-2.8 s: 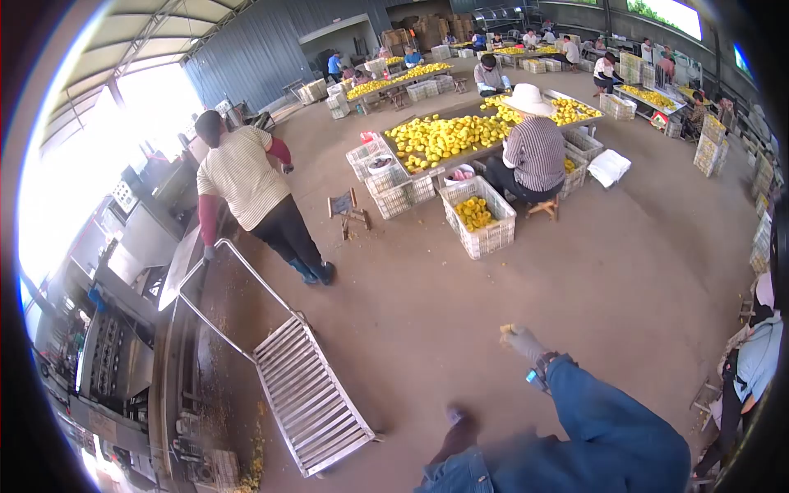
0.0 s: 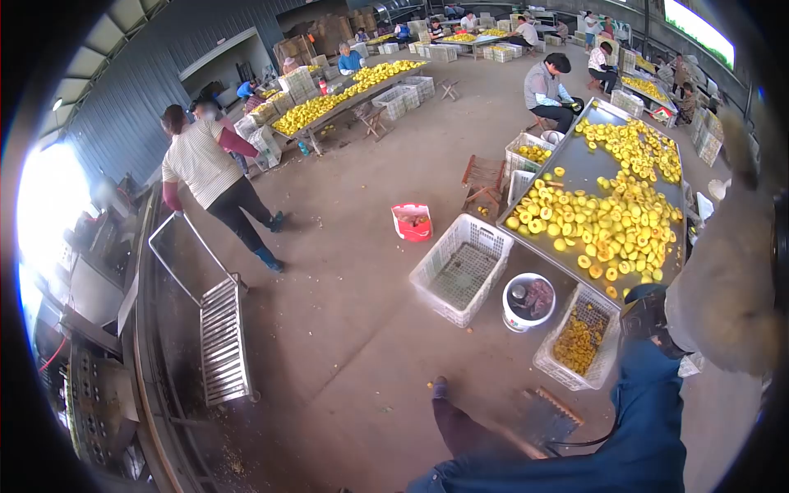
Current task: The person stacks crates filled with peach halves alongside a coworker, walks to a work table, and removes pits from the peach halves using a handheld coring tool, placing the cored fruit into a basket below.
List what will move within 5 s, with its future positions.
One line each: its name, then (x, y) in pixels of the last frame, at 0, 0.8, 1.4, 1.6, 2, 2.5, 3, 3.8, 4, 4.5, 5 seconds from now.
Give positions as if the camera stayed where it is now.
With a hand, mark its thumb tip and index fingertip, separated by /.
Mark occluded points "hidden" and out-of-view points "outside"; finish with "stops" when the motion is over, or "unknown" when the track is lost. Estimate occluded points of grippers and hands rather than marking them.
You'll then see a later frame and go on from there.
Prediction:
red and white bag: (412, 222) (412, 222) (412, 222) (412, 222) (412, 222) (424, 206) (466, 181) (486, 218) (488, 218) (502, 204) (502, 204)
left hand: (342, 482)/(346, 484) (289, 316)/(292, 320) (327, 196)/(327, 198) (348, 179)/(349, 181) (409, 198)/(414, 197) (419, 203)/(420, 205) (449, 184)/(450, 187) (551, 185)/(551, 184) stops
right hand: (697, 235)/(720, 159) (431, 267)/(431, 269) (421, 217)/(420, 219) (417, 209)/(417, 211) (420, 221)/(425, 236) (428, 208)/(426, 211) (461, 175)/(459, 183) (487, 233)/(485, 234) (484, 236)/(481, 236) (499, 190)/(501, 193) (493, 181)/(492, 184)

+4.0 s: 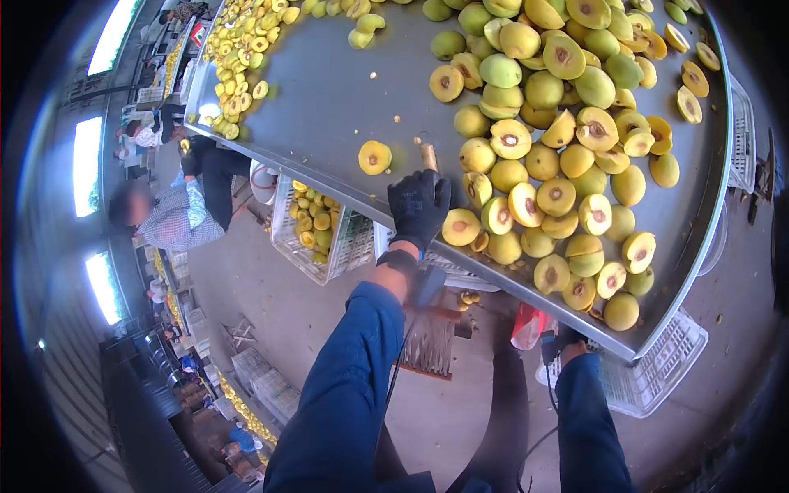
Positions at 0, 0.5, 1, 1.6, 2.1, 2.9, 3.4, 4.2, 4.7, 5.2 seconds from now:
wooden folding stool with woven seat: (428, 341) (428, 341) (400, 335) (398, 336) (391, 336) (408, 320) (420, 310) (413, 334) hidden hidden
left hand: (445, 184)/(435, 185) (447, 184)/(436, 185) (443, 188)/(437, 187) (448, 199)/(445, 197) (441, 200)/(445, 197) (450, 206)/(454, 203) (449, 207)/(452, 201) (340, 169)/(351, 162) (338, 163)/(345, 157) (345, 162)/(341, 147)
right hand: (574, 326)/(571, 329) (477, 329)/(480, 320) (429, 325)/(433, 321) (416, 318)/(422, 316) (463, 299)/(456, 301) (457, 295)/(462, 290) (466, 297)/(473, 296) (467, 316)/(479, 310) (425, 281)/(427, 272) (419, 188)/(434, 177)

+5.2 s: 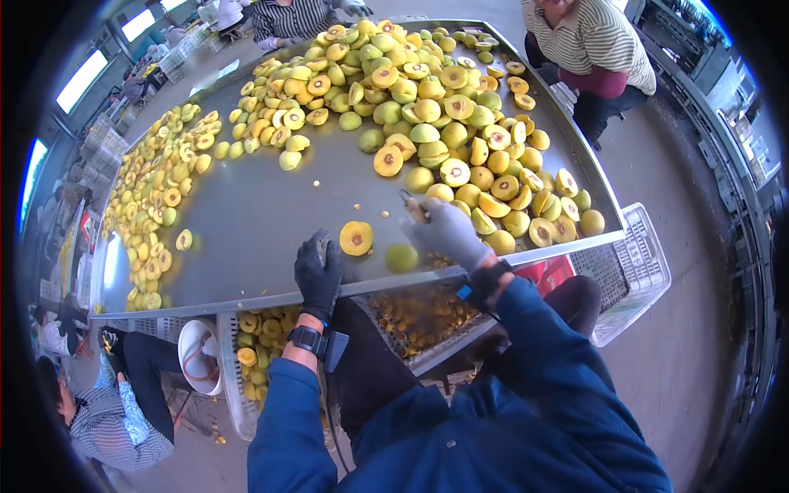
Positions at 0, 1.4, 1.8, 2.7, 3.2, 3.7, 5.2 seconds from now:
wooden-handled coring tool: (415, 208) (457, 113) (412, 97) (371, 77) (364, 143) (413, 64) (498, 155)
left hand: (334, 244)/(324, 232) (341, 256)/(335, 236) (340, 251)/(333, 227) (317, 260)/(311, 244) (316, 265)/(309, 249) stops
right hand: (420, 227)/(426, 214) (453, 123)/(458, 113) (410, 107)/(409, 90) (369, 85)/(371, 74) (361, 151)/(365, 141) (406, 76)/(414, 66) (497, 170)/(495, 148)

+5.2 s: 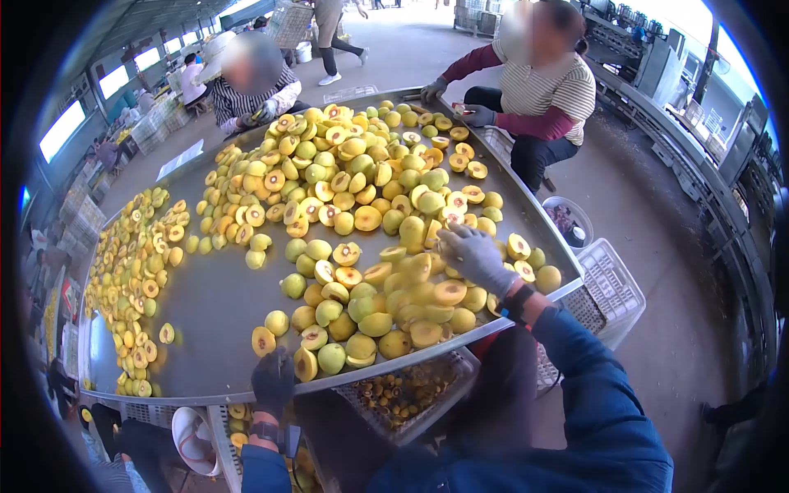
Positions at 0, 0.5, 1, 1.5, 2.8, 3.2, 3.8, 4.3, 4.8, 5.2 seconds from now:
wooden-handled coring tool: (444, 242) (435, 201) (413, 252) (383, 321) hidden (442, 354) (393, 426) (359, 450) (359, 447) (363, 452)
yellow peach half: (304, 364) (304, 364) (304, 364) (304, 364) (309, 359) (323, 375) (362, 443) (326, 445) (339, 445) (339, 449)
left hand: (288, 361)/(281, 351) (287, 359)/(281, 348) (286, 359)/(279, 352) (295, 361)/(283, 351) (312, 355)/(301, 344) (316, 375)/(311, 364) (354, 469)/(331, 421) (286, 447)/(312, 422) (302, 445)/(327, 420) (306, 450)/(327, 427)
right hand: (443, 257)/(440, 236) (434, 213)/(430, 194) (377, 331)/(375, 321) (391, 339)/(396, 330) (424, 440)/(426, 432) (429, 381)/(426, 370) (385, 445)/(380, 441) (364, 465)/(377, 451) (367, 460)/(378, 448) (371, 465)/(383, 452)

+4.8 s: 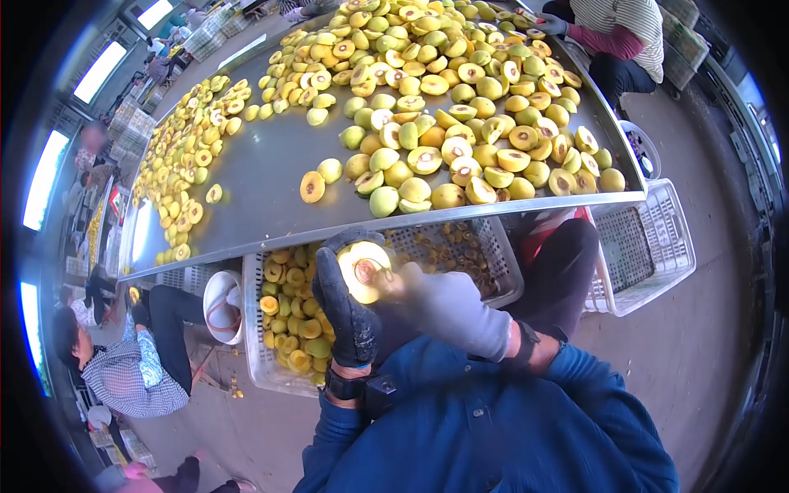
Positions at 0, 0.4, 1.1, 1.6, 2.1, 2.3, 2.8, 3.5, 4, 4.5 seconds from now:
wooden-handled coring tool: (386, 281) (389, 287) (393, 286) (415, 280) (406, 294) (405, 293) (413, 284) (468, 280) (410, 209) (410, 261)
yellow peach half: (364, 271) (365, 275) (372, 271) (390, 264) (400, 271) (394, 266) (406, 250) hidden hidden hidden
yellow peach half: (312, 186) (312, 186) (312, 186) (312, 186) (312, 186) (312, 186) (312, 186) (312, 186) (351, 213) (380, 246)
left hand: (322, 256)/(359, 236) (324, 259)/(356, 243) (330, 262)/(363, 237) (359, 242)/(384, 229) (378, 248)/(402, 253) (365, 242)/(397, 247) (377, 228)/(402, 226) (290, 209)/(271, 199) (357, 214)/(341, 185) (349, 233)/(358, 206)
right hand: (390, 300)/(407, 286) (393, 306)/(411, 293) (397, 303)/(412, 289) (410, 307)/(409, 310) (409, 315)/(409, 304) (403, 316)/(408, 321) (410, 306)/(414, 302) (466, 287)/(482, 286) (398, 225)/(407, 214) (410, 275)/(423, 263)

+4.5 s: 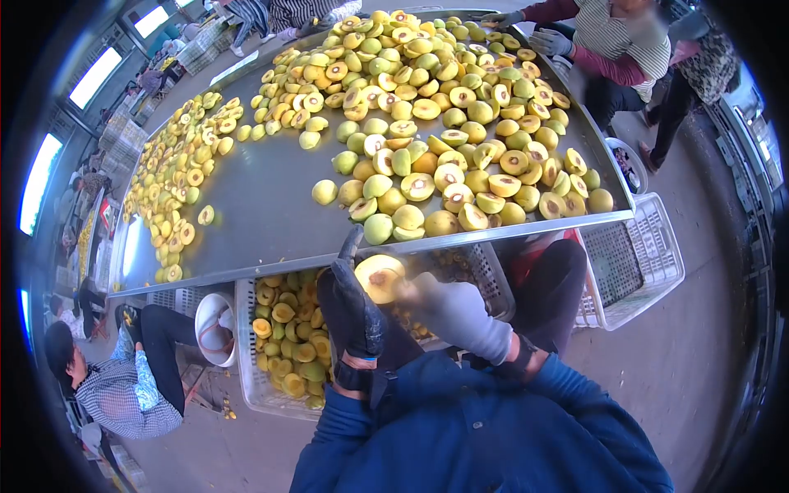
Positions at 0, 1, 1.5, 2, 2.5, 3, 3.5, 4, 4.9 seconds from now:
wooden-handled coring tool: (407, 291) (412, 316) (414, 310) (468, 291) (477, 312) (417, 269) (424, 270) (436, 282) (425, 315)
yellow peach half: (380, 279) (398, 286) (408, 278) (307, 296) hidden hidden hidden hidden hidden
yellow-green peach half: (324, 191) (324, 191) (324, 191) (324, 191) (329, 188) (334, 244) (403, 255) (424, 256) (405, 266)
left hand: (349, 266)/(356, 238) (360, 268)/(394, 248) (368, 255)/(404, 238) (283, 283)/(292, 270) (332, 194)/(323, 178) (300, 232)/(330, 218) (397, 243)/(392, 227) (396, 240)/(426, 228) (385, 254)/(407, 241)
right hand: (408, 304)/(420, 292) (414, 350)/(410, 360) (411, 335)/(414, 322) (466, 301)/(479, 295) (473, 327)/(476, 312) (413, 288)/(419, 264) (426, 291)/(440, 280) (434, 314)/(438, 297) (423, 327)/(422, 307)

